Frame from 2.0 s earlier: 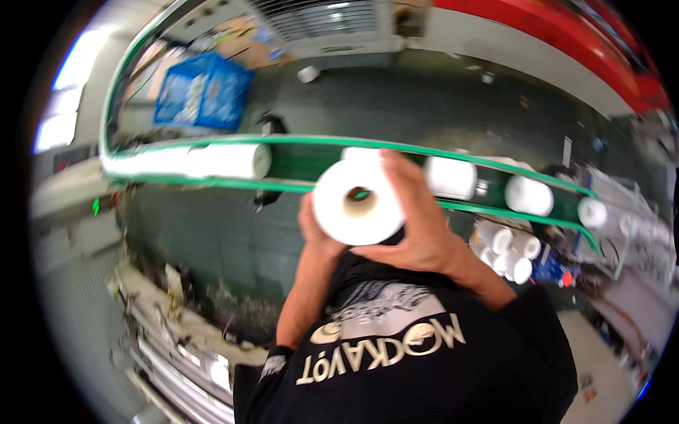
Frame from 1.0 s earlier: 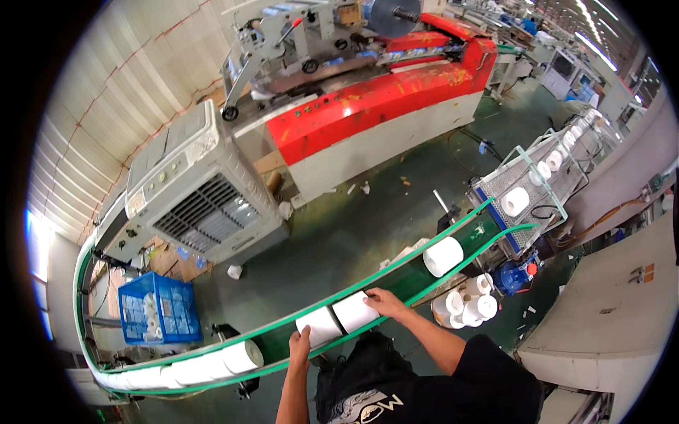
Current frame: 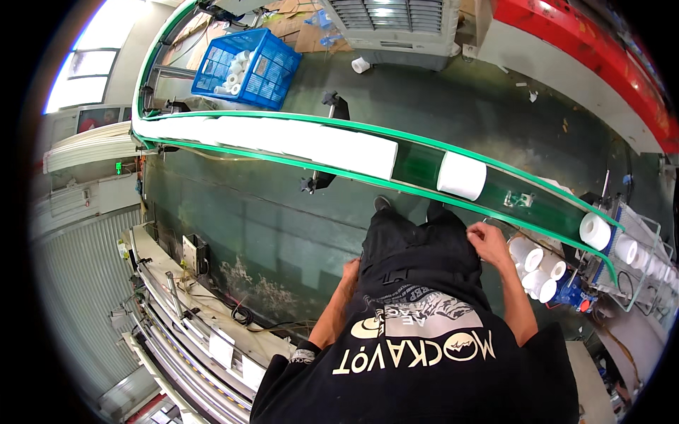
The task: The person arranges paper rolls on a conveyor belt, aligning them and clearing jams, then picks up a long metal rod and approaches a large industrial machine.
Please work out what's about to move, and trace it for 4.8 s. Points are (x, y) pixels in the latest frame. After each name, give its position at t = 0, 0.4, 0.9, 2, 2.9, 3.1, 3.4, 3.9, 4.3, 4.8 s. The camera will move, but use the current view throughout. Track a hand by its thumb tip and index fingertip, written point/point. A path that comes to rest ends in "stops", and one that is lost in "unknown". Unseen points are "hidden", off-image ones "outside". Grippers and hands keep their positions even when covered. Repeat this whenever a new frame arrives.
white paper roll: (373, 156) (364, 152) (345, 150) (260, 209) (253, 216) (241, 219) (226, 223) (213, 208) (184, 196) (175, 148)
white paper roll: (462, 175) (462, 175) (462, 175) (347, 137) (318, 129) stops
left hand: (359, 256)/(362, 259) (335, 252)/(340, 252) (327, 235)/(327, 232) (233, 241)/(247, 214) (237, 234)/(249, 210) (227, 232)/(237, 214) (216, 232)/(224, 219) (196, 230)/(207, 211) (170, 210)/(180, 196) (159, 157)/(171, 147)
right hand: (468, 235)/(468, 230) (364, 165)/(394, 140) (352, 156)/(369, 141) (353, 158)/(348, 143) (264, 251)/(234, 171) (252, 249)/(219, 180) (232, 248)/(203, 190) (227, 207)/(216, 172) (233, 170)/(236, 162) (213, 172)/(218, 169)

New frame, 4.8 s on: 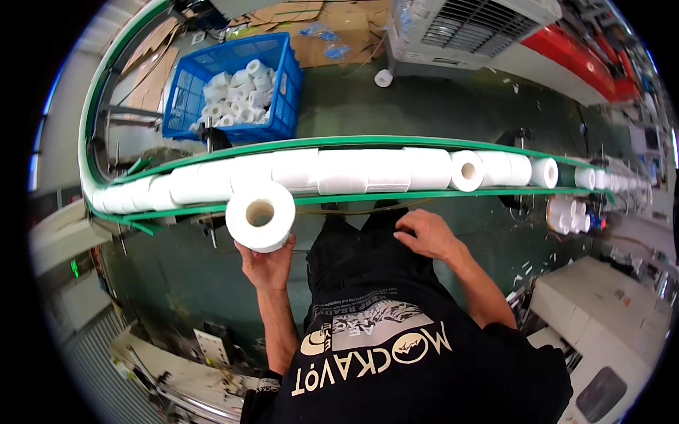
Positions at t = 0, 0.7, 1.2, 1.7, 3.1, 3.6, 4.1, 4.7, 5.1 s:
white paper roll: (260, 216) (222, 165) (319, 138) (345, 120) (321, 121) (308, 117) (249, 84) hidden hidden
white paper roll: (467, 171) (422, 170) (414, 180) (382, 179) (358, 181) (356, 179) (372, 174) (340, 232) (287, 251)
white paper roll: hidden hidden (327, 161) (327, 161) (327, 161) (327, 161) (327, 161) (327, 161) (291, 171)
left hand: (234, 243)/(249, 216) (198, 197)/(217, 174) (279, 161)/(296, 146) (315, 145)/(330, 128) (278, 154)/(317, 130) (256, 141)/(285, 119) (258, 115)/(275, 110) (335, 238)/(311, 206) (273, 259)/(260, 240)
right hand: (400, 234)/(402, 227) (417, 191)/(430, 162) (448, 188)/(448, 154) (410, 191)/(409, 153) (385, 196)/(387, 153) (387, 195)/(389, 152) (398, 198)/(410, 153) (398, 201)/(395, 175) (313, 180)/(298, 163)

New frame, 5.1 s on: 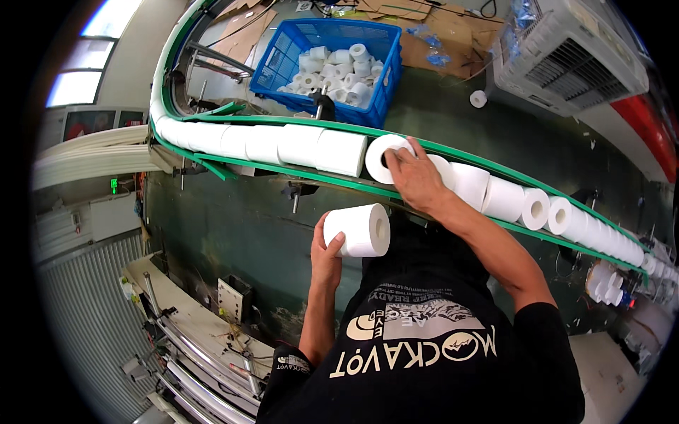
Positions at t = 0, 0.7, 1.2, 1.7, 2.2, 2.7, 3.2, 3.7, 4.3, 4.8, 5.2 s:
white paper roll: (356, 230) (305, 212) (304, 210) (286, 198) (278, 164) (296, 211) (328, 158) (293, 127) (293, 127) hidden hidden
white paper roll: (388, 159) (416, 163) (352, 152) (329, 151) (315, 140) (304, 145) (263, 134) (263, 134) hidden hidden hidden
white paper roll: (438, 172) (438, 172) (438, 172) (438, 172) (438, 172) (438, 172) (438, 172) (438, 172) (376, 150) (293, 104) (293, 104)
white paper roll: (468, 187) (468, 187) (468, 187) (468, 187) (468, 187) (468, 187) (468, 187) (468, 187) (413, 172) (386, 165) (358, 154)
white paper roll: (503, 199) (503, 199) (503, 199) (503, 199) (503, 199) (503, 199) (503, 199) (503, 199) (465, 185) (425, 178) (413, 172)
left hand: (343, 234)/(332, 212) (317, 225)/(309, 202) (321, 224)/(313, 201) (341, 169)/(332, 156) (314, 140)/(320, 154) (343, 183)/(331, 169) (346, 133)/(338, 139) (389, 151)/(388, 150) (368, 161)/(353, 142) (397, 181)/(367, 156) (368, 160)/(338, 151)
right hand: (401, 173)/(392, 154) (433, 179)/(447, 148) (375, 190)/(393, 155) (381, 183)/(397, 155) (386, 179)/(403, 155) (390, 180)/(403, 156) (390, 174)/(398, 157) (399, 191)/(397, 184) (426, 197)/(432, 149) (426, 200)/(432, 154) (418, 190)/(430, 157)

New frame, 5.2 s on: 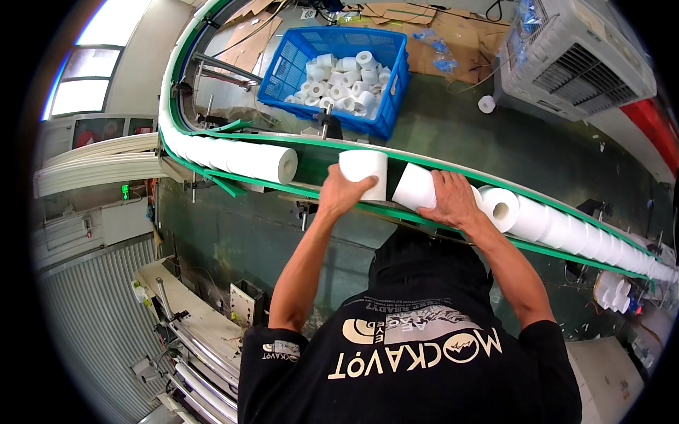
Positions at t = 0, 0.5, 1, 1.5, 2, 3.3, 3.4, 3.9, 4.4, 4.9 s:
white paper roll: (363, 174) (346, 177) (290, 162) (290, 162) hidden hidden hidden hidden hidden hidden
white paper roll: (418, 189) (418, 189) (377, 180) (356, 173) (299, 169) hidden hidden hidden hidden hidden
white paper roll: (473, 198) (473, 198) (473, 198) (473, 198) (379, 185) (342, 177) (342, 177) hidden hidden hidden
white paper roll: (499, 209) (499, 209) (460, 199) (453, 197) (479, 205) (412, 185) (408, 183) hidden hidden hidden
left hand: (373, 179)/(344, 169) (341, 171)/(316, 179) (386, 192)/(354, 172) (385, 196)/(361, 168) (368, 183)/(354, 166) (465, 228)/(447, 193) (463, 226)/(444, 192) (471, 245)/(475, 220) (528, 261)/(533, 247) (583, 280)/(588, 270)
right hand: (423, 209)/(435, 175) (422, 211)/(431, 176) (447, 218)/(454, 185) (453, 216)/(449, 185) (479, 223)/(493, 187) (411, 185)/(430, 178) (408, 191)/(428, 179) (497, 265)/(502, 255) (507, 307)/(500, 306) (606, 290)/(617, 288)

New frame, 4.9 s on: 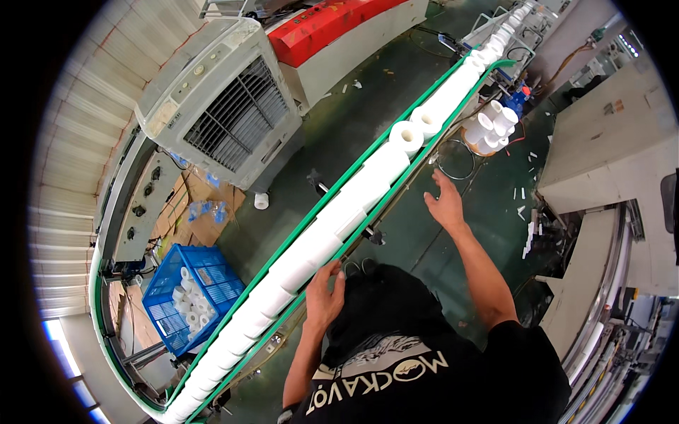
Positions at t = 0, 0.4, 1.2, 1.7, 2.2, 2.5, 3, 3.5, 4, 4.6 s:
white paper roll: (405, 138) (405, 138) (407, 125) (389, 127) (389, 127) (389, 127) hidden hidden hidden hidden
white paper roll: (426, 121) (420, 124) (419, 122) (412, 133) (393, 159) (384, 167) hidden hidden hidden hidden
white paper roll: hidden hidden (472, 68) (472, 68) (472, 68) (472, 68) (451, 98) (442, 107) (429, 121) (425, 127)
white paper roll: hidden hidden (468, 56) (468, 56) (468, 56) (468, 56) (468, 56) (468, 56) (468, 56) (449, 88)
left hand: (342, 275)/(337, 262) (405, 194)/(397, 173) (393, 164)/(372, 167) (417, 176)/(397, 166) (427, 180)/(414, 170) (429, 189)/(419, 182) (443, 170)/(436, 162) (438, 167)/(429, 161) (419, 184)/(409, 178) (420, 177)/(411, 173)
right hand: (427, 197)/(437, 173) (422, 153)/(415, 130) (422, 146)/(410, 125) (415, 138)/(411, 121) (398, 148)/(403, 146) (406, 129)/(401, 135) (460, 114)/(456, 94) (452, 119)/(445, 100) (439, 108)/(439, 103) (450, 122)/(443, 102)

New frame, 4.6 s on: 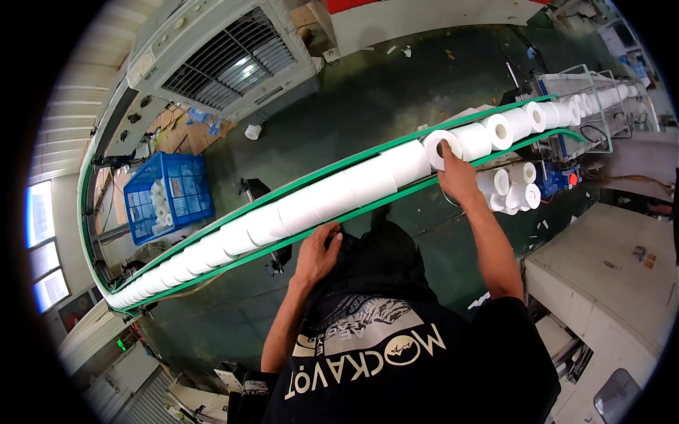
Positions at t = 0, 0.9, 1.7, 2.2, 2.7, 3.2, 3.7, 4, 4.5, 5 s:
white paper roll: (441, 149) (413, 164) hidden hidden hidden hidden hidden hidden hidden hidden
white paper roll: (498, 131) (498, 131) (461, 140) (436, 155) hidden hidden hidden hidden hidden hidden
white paper roll: (534, 118) (534, 118) (534, 118) (534, 118) (492, 139) (495, 134) (475, 138) hidden hidden hidden
white paper roll: hidden hidden (584, 130) (584, 130) (584, 130) (584, 130) (584, 130) (573, 131) (546, 106) (573, 102)
left hand: (338, 237)/(335, 224) (318, 241)/(316, 230) (321, 244)/(317, 233) (314, 244)/(311, 233) (322, 243)/(320, 232) (311, 253)/(309, 241) (323, 242)/(321, 230) (336, 237)/(334, 225) (348, 220)/(345, 209) (426, 194)/(420, 183)
right hand: (440, 173)/(447, 143) (444, 158)/(452, 144) (466, 162)/(477, 134) (469, 146)/(475, 131) (479, 156)/(483, 134) (492, 137)/(505, 122) (510, 153)/(515, 140) (508, 144)/(511, 118) (508, 154)/(508, 127) (495, 155)/(494, 126)

